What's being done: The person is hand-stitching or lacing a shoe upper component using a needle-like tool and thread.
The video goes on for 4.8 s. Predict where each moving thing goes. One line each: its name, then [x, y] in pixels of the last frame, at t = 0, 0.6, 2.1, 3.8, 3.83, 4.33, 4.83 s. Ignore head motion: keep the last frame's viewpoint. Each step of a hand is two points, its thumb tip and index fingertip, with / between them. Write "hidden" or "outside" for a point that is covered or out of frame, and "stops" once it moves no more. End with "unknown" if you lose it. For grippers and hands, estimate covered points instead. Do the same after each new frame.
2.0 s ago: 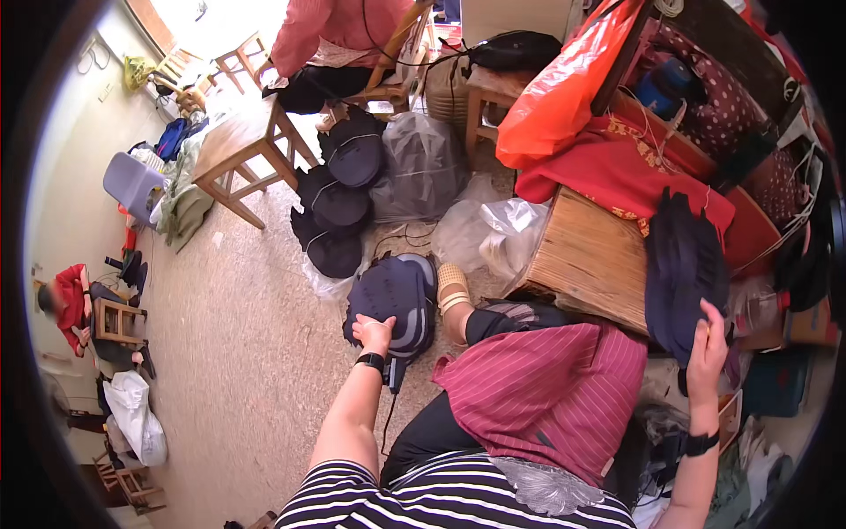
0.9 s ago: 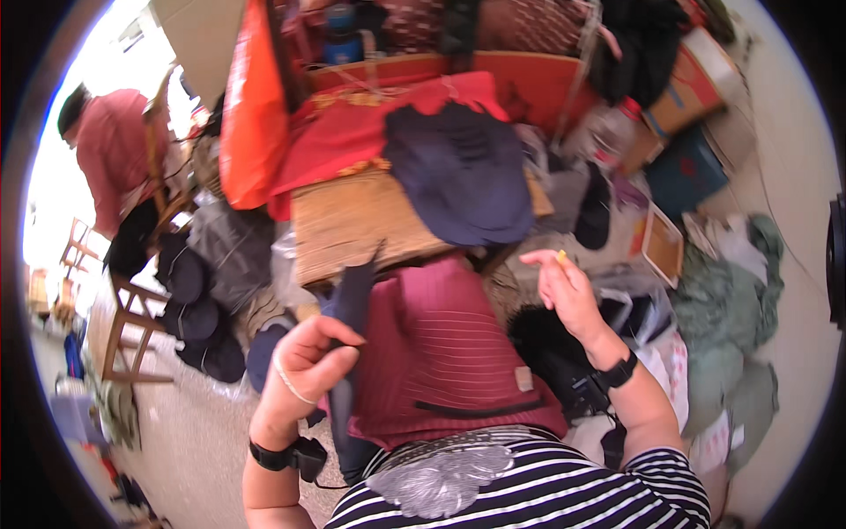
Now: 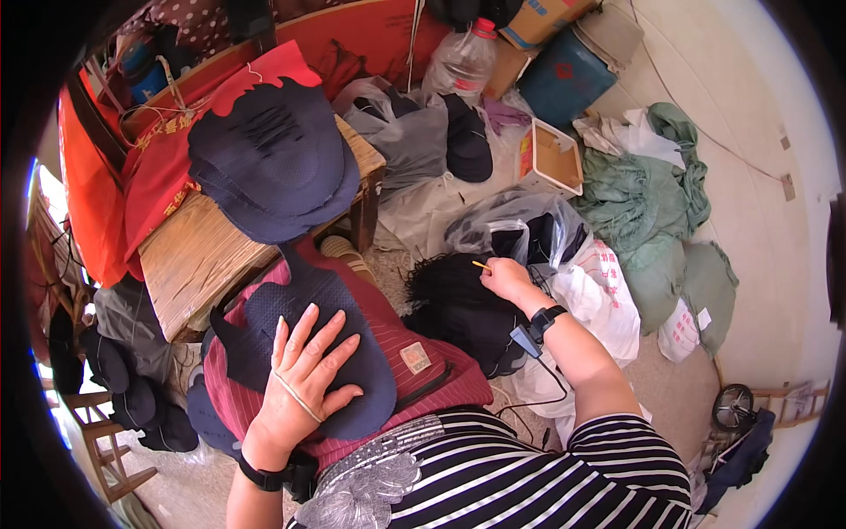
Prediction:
yellow lacing needle: [481, 264] [467, 267] [459, 251] [256, 343] [257, 346] [278, 380] [283, 360]
thin black cord: hidden hidden hidden [248, 357] [248, 357] [254, 377] [239, 345]
left hand: [358, 396]/[353, 341] [352, 396]/[351, 346] [150, 369]/[146, 343] [237, 353]/[246, 351] [240, 353]/[247, 350] [227, 364]/[233, 365] [274, 370]/[273, 353]
right hand: [482, 278]/[488, 274] [470, 280]/[474, 274] [454, 262]/[458, 260] [266, 356]/[265, 367] [267, 357]/[267, 369] [297, 385]/[302, 390] [288, 376]/[284, 363]

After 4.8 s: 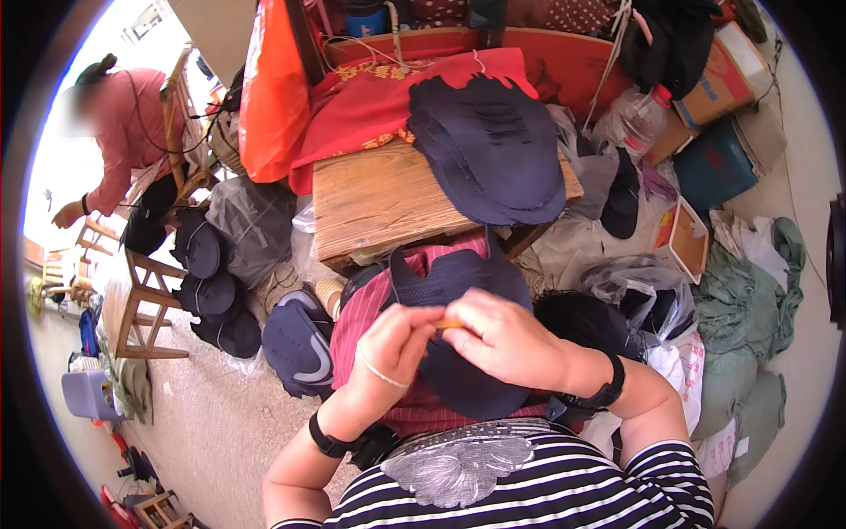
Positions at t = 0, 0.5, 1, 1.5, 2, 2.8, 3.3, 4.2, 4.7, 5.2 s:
navy mesh shoe upper: [465, 317] [465, 317] [465, 317] [465, 317] [465, 317] [466, 327] [470, 327] [484, 331] stops
yellow lacing needle: [447, 324] [395, 239] [398, 232] [392, 229] [377, 232] [417, 319] [440, 298] [447, 295] [471, 294] [512, 305]
thin black cord: [406, 293] [408, 258] [419, 262] [411, 254] [395, 262] [386, 326] hidden hidden hidden [485, 301]
left hand: [428, 329]/[436, 314] [382, 263]/[389, 248] [386, 257]/[387, 237] [378, 253]/[382, 228] [371, 257]/[375, 236] [394, 326]/[395, 322] [420, 309]/[421, 303] [469, 313]/[461, 280] [470, 311]/[467, 277] [467, 317]/[461, 285]
right hand: [449, 340]/[448, 327] [398, 346]/[401, 321] [397, 343]/[407, 333] [391, 366]/[393, 348] [402, 360]/[389, 357] [494, 274]/[500, 247] [473, 323]/[470, 263] [478, 296]/[480, 288] [474, 300]/[493, 283] [523, 315]/[547, 311]

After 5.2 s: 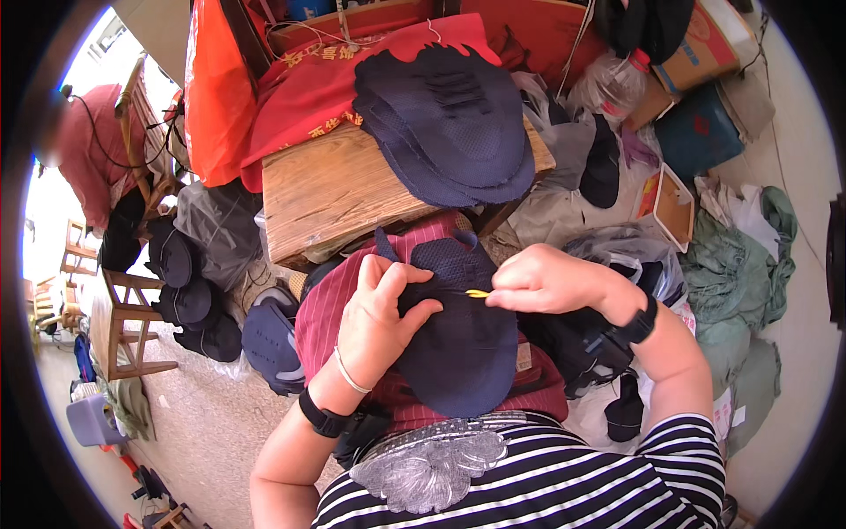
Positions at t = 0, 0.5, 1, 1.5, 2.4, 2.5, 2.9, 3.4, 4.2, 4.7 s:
yellow lacing needle: [480, 294] [442, 307] [420, 298] [431, 286] [444, 284] [447, 283] [508, 267] [507, 260] [632, 190] [564, 217]
thin black cord: [449, 291] hidden hidden hidden hidden hidden [458, 274] [438, 283] [500, 262] [514, 260]
left hand: [433, 308]/[423, 275] [424, 322]/[428, 313] [399, 316]/[398, 310] [414, 298]/[417, 291] [437, 308]/[424, 271] [434, 310]/[422, 273] [430, 308]/[414, 272] [406, 335]/[403, 313] [421, 349]/[406, 318] [423, 341]/[399, 288]
right hand: [492, 304]/[520, 297] [483, 286]/[481, 277] [464, 313]/[464, 278] [459, 293]/[459, 272] [459, 294]/[487, 279] [460, 298]/[489, 282] [500, 285]/[501, 276] [487, 277]/[457, 258] [626, 192]/[613, 187] [667, 177]/[660, 168]

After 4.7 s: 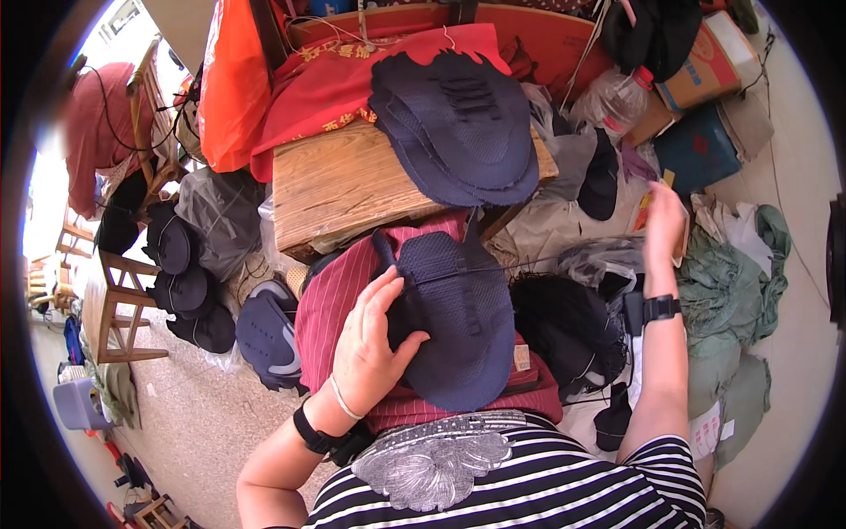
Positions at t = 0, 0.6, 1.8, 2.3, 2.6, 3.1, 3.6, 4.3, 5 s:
yellow lacing needle: [559, 223] [421, 268] [508, 243] [497, 252] [488, 250] [463, 288] [458, 266] [458, 285] [443, 294]
thin black cord: [509, 264] hidden [468, 275] [458, 277] [451, 272] [449, 274] [436, 279] [447, 272] [440, 279]
left hand: [420, 337]/[400, 282] [425, 322]/[401, 267] [418, 299]/[409, 281] [405, 287]/[402, 271] [405, 304]/[398, 287] [430, 322]/[415, 297] [418, 293]/[408, 288] [422, 324]/[413, 294] [430, 322]/[414, 292]
right hand: [661, 188]/[653, 180] [434, 291]/[445, 281] [505, 267]/[512, 265] [493, 274]/[499, 270] [502, 267]/[506, 253] [480, 289]/[487, 281] [453, 299]/[461, 264] [478, 289]/[482, 276] [463, 290]/[472, 271]

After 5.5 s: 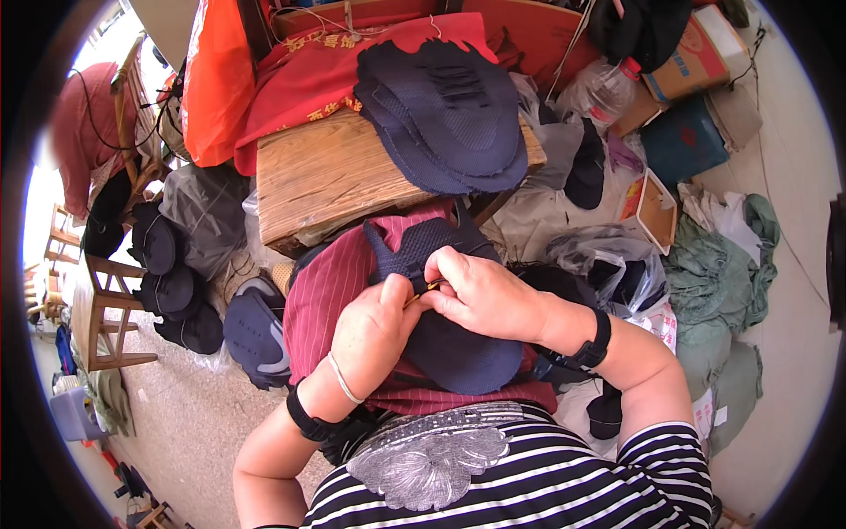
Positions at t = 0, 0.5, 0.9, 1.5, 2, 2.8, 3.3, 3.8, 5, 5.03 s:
navy mesh shoe upper: [455, 309] [452, 307] [444, 304] [441, 304] [449, 292] [449, 292] [444, 304] [437, 304] [444, 310] [443, 310]
yellow lacing needle: [419, 296] [390, 322] hidden hidden hidden [418, 321] [439, 307] [422, 299] [447, 290] [451, 291]
thin black cord: [428, 281] [420, 295] [378, 298] [327, 311] [360, 293] [369, 301] [432, 272] [409, 271] [334, 313] [333, 314]
left hand: [416, 307]/[407, 290] [392, 331]/[387, 319] [302, 308]/[305, 303] [192, 329]/[195, 333] [418, 369]/[406, 290] [444, 357]/[457, 331] [414, 322]/[417, 323] [395, 317]/[393, 314] [443, 324]/[431, 290] [445, 324]/[432, 290]
right hand: [427, 301]/[436, 278] [425, 317]/[436, 278] [427, 315]/[438, 280] [455, 321]/[470, 258] [431, 388]/[406, 355] [452, 349]/[451, 349] [484, 259]/[481, 248] [461, 295]/[464, 263] [459, 298]/[481, 289] [462, 300]/[485, 291]

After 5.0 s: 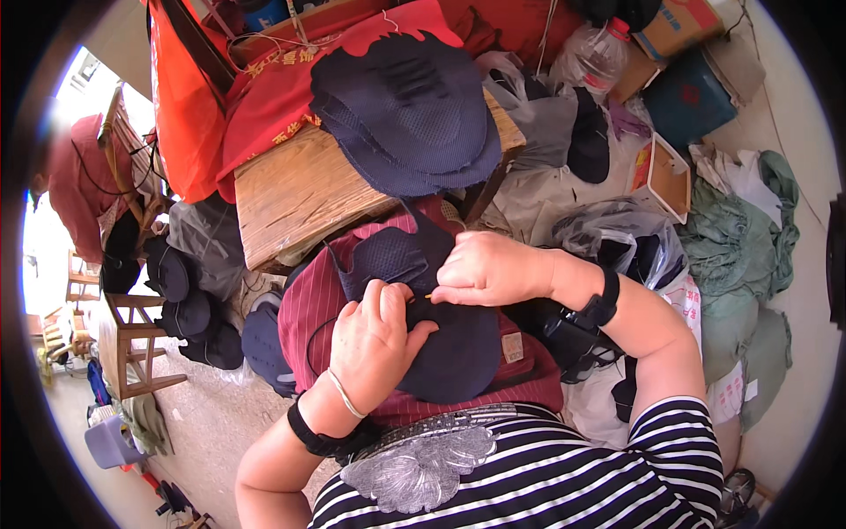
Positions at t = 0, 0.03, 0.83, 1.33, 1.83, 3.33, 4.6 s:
yellow lacing needle: [427, 296] [432, 297] [499, 298] [462, 223] [596, 147] [462, 265] [439, 234]
thin black cord: [317, 331] [317, 332] [413, 313] [424, 316] [477, 272] [424, 298] [418, 287]
left hand: [428, 330]/[407, 299] [429, 330]/[409, 299] [371, 323]/[363, 306] [375, 335]/[386, 302] [377, 346]/[385, 300] [399, 352]/[384, 343] [390, 360]/[401, 311]
right hand: [440, 303]/[464, 290] [443, 305]/[468, 292] [502, 309]/[457, 286] [480, 239]/[463, 253] [602, 164]/[601, 155] [455, 294]/[467, 286] [423, 274]/[439, 254]

